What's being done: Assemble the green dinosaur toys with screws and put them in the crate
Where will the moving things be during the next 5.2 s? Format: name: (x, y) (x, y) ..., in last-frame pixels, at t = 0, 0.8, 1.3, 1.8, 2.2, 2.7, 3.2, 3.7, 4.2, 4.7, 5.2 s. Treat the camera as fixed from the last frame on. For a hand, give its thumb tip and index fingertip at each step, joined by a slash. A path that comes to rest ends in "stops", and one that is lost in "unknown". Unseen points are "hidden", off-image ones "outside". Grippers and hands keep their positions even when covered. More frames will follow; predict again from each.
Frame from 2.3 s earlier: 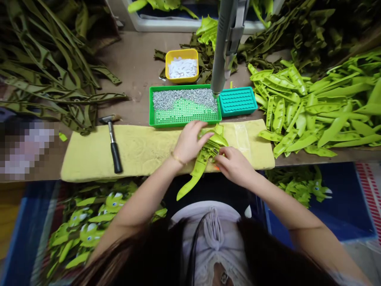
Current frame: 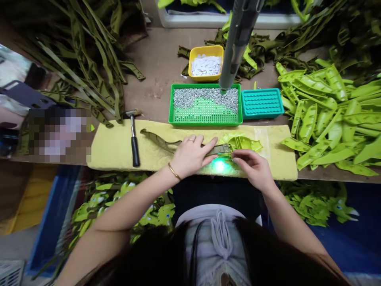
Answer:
lime green dinosaur back shell half: (236, 145) (235, 144) (227, 144) (228, 143) (224, 146) (238, 142) (239, 141) (236, 141) (235, 142) (236, 142) (237, 145)
long olive green ribbed limb: (170, 145) (180, 154) (179, 149) (186, 140) (188, 144) stops
left hand: (218, 157)/(217, 139) (222, 158)/(223, 143) (220, 155)/(224, 145) (178, 141)/(176, 140) (185, 145)/(179, 141) (226, 151)/(227, 152) (225, 149)/(229, 148) (226, 152)/(230, 149) (226, 160)/(228, 153) (227, 162)/(231, 157) (234, 156)/(230, 159)
right hand: (235, 159)/(233, 155) (236, 162)/(232, 157) (231, 150)/(228, 145) (234, 148)/(232, 142) (231, 150)/(229, 144) (218, 171)/(230, 152) (224, 164)/(233, 145) (230, 157)/(228, 153) (233, 157)/(232, 156) (235, 160)/(235, 157) (242, 162)/(241, 160)

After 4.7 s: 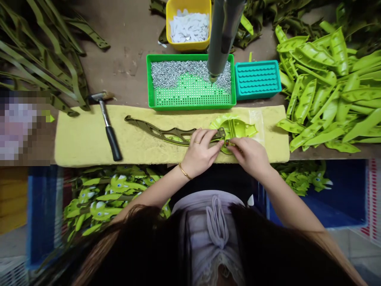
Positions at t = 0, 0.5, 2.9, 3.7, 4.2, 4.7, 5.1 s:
long olive green ribbed limb: (174, 136) (174, 135) (172, 135) (167, 125) stops
lime green dinosaur face shell half: hidden hidden hidden (237, 135) (221, 134) stops
left hand: (219, 150)/(224, 144) (228, 144)/(223, 147) (217, 151)/(220, 142) (195, 131)/(198, 131) (167, 151)/(160, 149) (166, 149)/(162, 148) (177, 139)/(176, 139)

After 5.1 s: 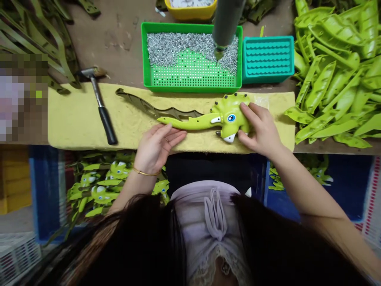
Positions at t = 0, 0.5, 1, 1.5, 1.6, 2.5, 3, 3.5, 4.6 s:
long olive green ribbed limb: (160, 110) (160, 110) (144, 108) (128, 105) (162, 119) (155, 115) (157, 119) (158, 118) (152, 109)
lime green dinosaur face shell half: (221, 120) (236, 109) (253, 115) (228, 109) (210, 121) (238, 116) (248, 122) (246, 123) (245, 116)
right hand: (239, 132)/(240, 105) (275, 98)/(262, 118) (258, 125)/(256, 105) (250, 96)/(251, 75) outside outside (281, 120)/(272, 110) (268, 124)/(271, 115) (278, 107)/(260, 111)

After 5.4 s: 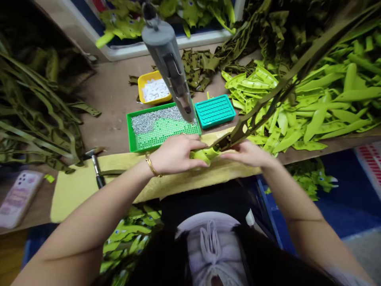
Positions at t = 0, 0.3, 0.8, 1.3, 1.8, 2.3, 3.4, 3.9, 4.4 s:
long olive green ribbed limb: (118, 172) (125, 170) (103, 179) (99, 190) (106, 189) hidden hidden (145, 184) (142, 184)
lime green dinosaur face shell half: (201, 156) (200, 159) (184, 159) (187, 159) (186, 172) (191, 177) hidden (196, 184) (195, 182)
long olive green ribbed limb: (286, 83) (275, 113) (245, 93) (248, 82) (265, 94) (259, 96) hidden (251, 116) (250, 118)
short olive green cover piece: hidden hidden (306, 92) (220, 137) (223, 146) (216, 148) hidden (223, 148) (224, 148)
lime green curved limb cover: hidden hidden hidden hidden hidden hidden (253, 142) (244, 139) (242, 136)
left hand: (208, 165)/(207, 149) (205, 169)/(205, 155) (205, 155)/(205, 141) (212, 152)/(209, 139) (211, 165)/(210, 147) (218, 166)/(215, 146) unknown
right hand: (221, 150)/(217, 143) (203, 91)/(205, 82) (280, 91)/(294, 81) (211, 145)/(221, 130) (210, 156)/(220, 136) (202, 161)/(205, 157) (268, 133)/(252, 130) (252, 132)/(247, 128) (248, 131)/(242, 126)

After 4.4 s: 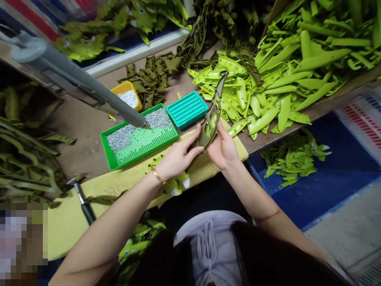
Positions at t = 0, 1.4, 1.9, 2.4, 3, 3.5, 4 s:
long olive green ribbed limb: (110, 199) (108, 190) (97, 197) (97, 199) (111, 191) (106, 188) (108, 185)
lime green dinosaur face shell half: (174, 184) (164, 182) (155, 188) (155, 188) (158, 186) (159, 182) (164, 184)
long olive green ribbed limb: (215, 107) (211, 120) (192, 147) (201, 131) (200, 126) (206, 124) (207, 118)
short olive green cover piece: (198, 143) (188, 155) (175, 171) (175, 171) (178, 163) (175, 170) (175, 169)
lime green curved limb cover: (213, 127) (207, 132) (194, 159) hidden hidden hidden hidden
lime green curved limb cover: hidden (267, 79) (203, 142) (191, 157) (197, 142) (197, 148) (193, 152)
left hand: (204, 148)/(202, 125) (199, 151)/(198, 145) (191, 161)/(192, 159) (190, 150)/(186, 158) (191, 161)/(190, 153) (204, 153)/(195, 147) (213, 130)/(207, 133)
right hand: (218, 120)/(210, 116) (261, 84)/(260, 80) (201, 150)/(196, 135) (194, 161)/(188, 157) (196, 144)/(196, 148) (205, 133)/(212, 144) (197, 138)/(202, 144)

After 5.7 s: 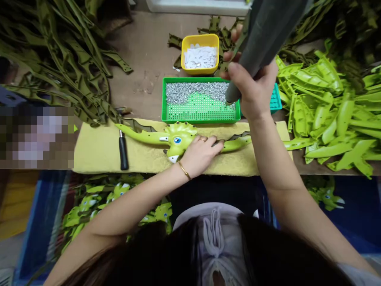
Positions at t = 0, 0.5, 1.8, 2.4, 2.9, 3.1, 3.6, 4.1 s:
long olive green ribbed limb: (241, 135) (233, 131) (241, 128) (232, 130) (238, 128) (237, 127) (229, 132) (231, 129)
lime green curved limb cover: (236, 144) (229, 140) (234, 138) (229, 137) (230, 137) (226, 139) (228, 139) (231, 136)
gray hanging electric screwdriver: hidden (269, 61) (303, 101) (266, 62) (282, 133) (277, 134) (260, 63) (274, 74)
left hand: (216, 150)/(223, 143) (216, 146)/(220, 138) (218, 146)/(219, 137) (208, 146)/(210, 138) stops

